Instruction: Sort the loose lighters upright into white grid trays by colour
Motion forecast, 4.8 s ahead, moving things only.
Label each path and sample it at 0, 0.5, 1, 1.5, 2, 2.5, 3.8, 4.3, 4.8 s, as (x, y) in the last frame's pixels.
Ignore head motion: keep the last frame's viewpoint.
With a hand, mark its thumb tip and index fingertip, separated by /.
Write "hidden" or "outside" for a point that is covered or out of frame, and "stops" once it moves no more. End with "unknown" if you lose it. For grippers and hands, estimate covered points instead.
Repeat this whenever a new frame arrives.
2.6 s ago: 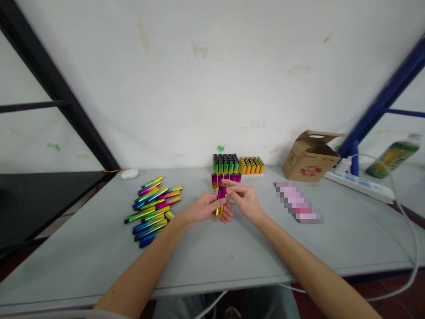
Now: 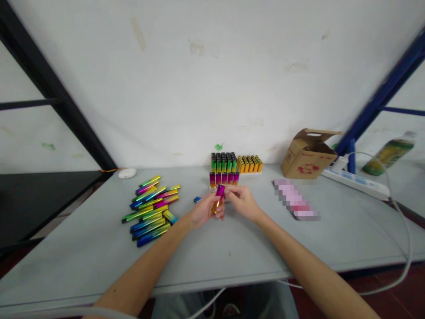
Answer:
magenta and gold lighter: (218, 198) (218, 198) (216, 195) (207, 192) (205, 192) (205, 191) (208, 191) (216, 188) (219, 188)
left hand: (224, 197)/(222, 203) (225, 201)/(221, 205) (223, 192)/(223, 199) (205, 177)/(212, 194) (206, 180)/(206, 197) (205, 182)/(206, 196) (211, 182)/(213, 189) (224, 193)/(220, 188) (222, 195)/(220, 188)
right hand: (223, 190)/(221, 201) (224, 190)/(220, 201) (235, 179)/(227, 185) (239, 180)/(238, 177) (238, 181)/(236, 178) (238, 181)/(236, 178) (239, 180)/(237, 178) (233, 185)/(229, 180) (223, 187)/(222, 181)

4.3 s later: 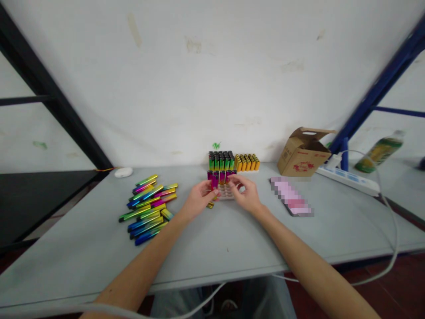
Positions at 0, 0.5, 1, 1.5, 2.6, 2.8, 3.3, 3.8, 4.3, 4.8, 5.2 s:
magenta and gold lighter: (165, 192) (165, 192) (165, 192) (165, 192) (165, 192) (170, 191) (197, 189) (198, 189) (194, 185) (185, 177) (201, 184)
left hand: (222, 191)/(218, 186) (220, 193)/(218, 186) (209, 196)/(204, 189) (209, 198)/(204, 189) (198, 189)/(195, 185) (202, 191)/(200, 186) (199, 188)/(194, 185) (198, 187)/(200, 185) (195, 189)/(194, 183) (188, 179)/(186, 174) (210, 181)/(211, 181)
right hand: (231, 183)/(227, 178) (221, 186)/(220, 179) (218, 180)/(216, 178) (215, 181)/(211, 176) (237, 181)/(237, 177) (235, 181)/(236, 177) (236, 182)/(236, 177) (236, 181)/(236, 178) (236, 181)/(235, 179) stops

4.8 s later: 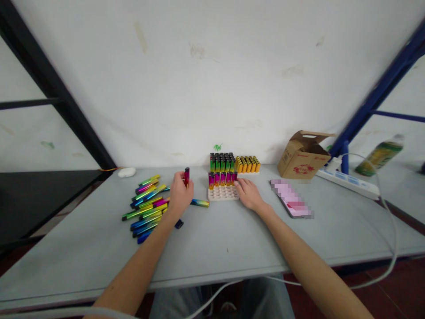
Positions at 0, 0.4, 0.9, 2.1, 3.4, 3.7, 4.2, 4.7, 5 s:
magenta and gold lighter: (187, 178) (202, 185) (201, 186) (205, 194) (216, 197) (214, 196) (210, 196) stops
left hand: (189, 180)/(187, 175) (210, 182)/(212, 182) (202, 178)/(211, 184) (206, 179)/(207, 201) (220, 186)/(222, 201) (210, 180)/(220, 200) (210, 180)/(213, 200) stops
right hand: (236, 183)/(235, 181) (237, 181)/(234, 183) (237, 181)/(234, 185) (228, 183)/(222, 182) (222, 186)/(218, 192) (235, 176)/(230, 177) (230, 187)/(232, 181) (228, 194)/(233, 181) (228, 193)/(233, 181)

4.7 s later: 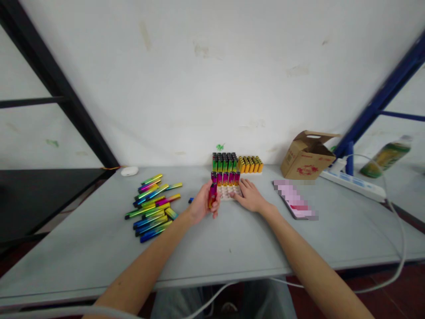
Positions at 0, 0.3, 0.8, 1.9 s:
left hand: (213, 179)/(218, 198) (212, 180)/(218, 199) (207, 181)/(209, 195) (208, 181)/(210, 197)

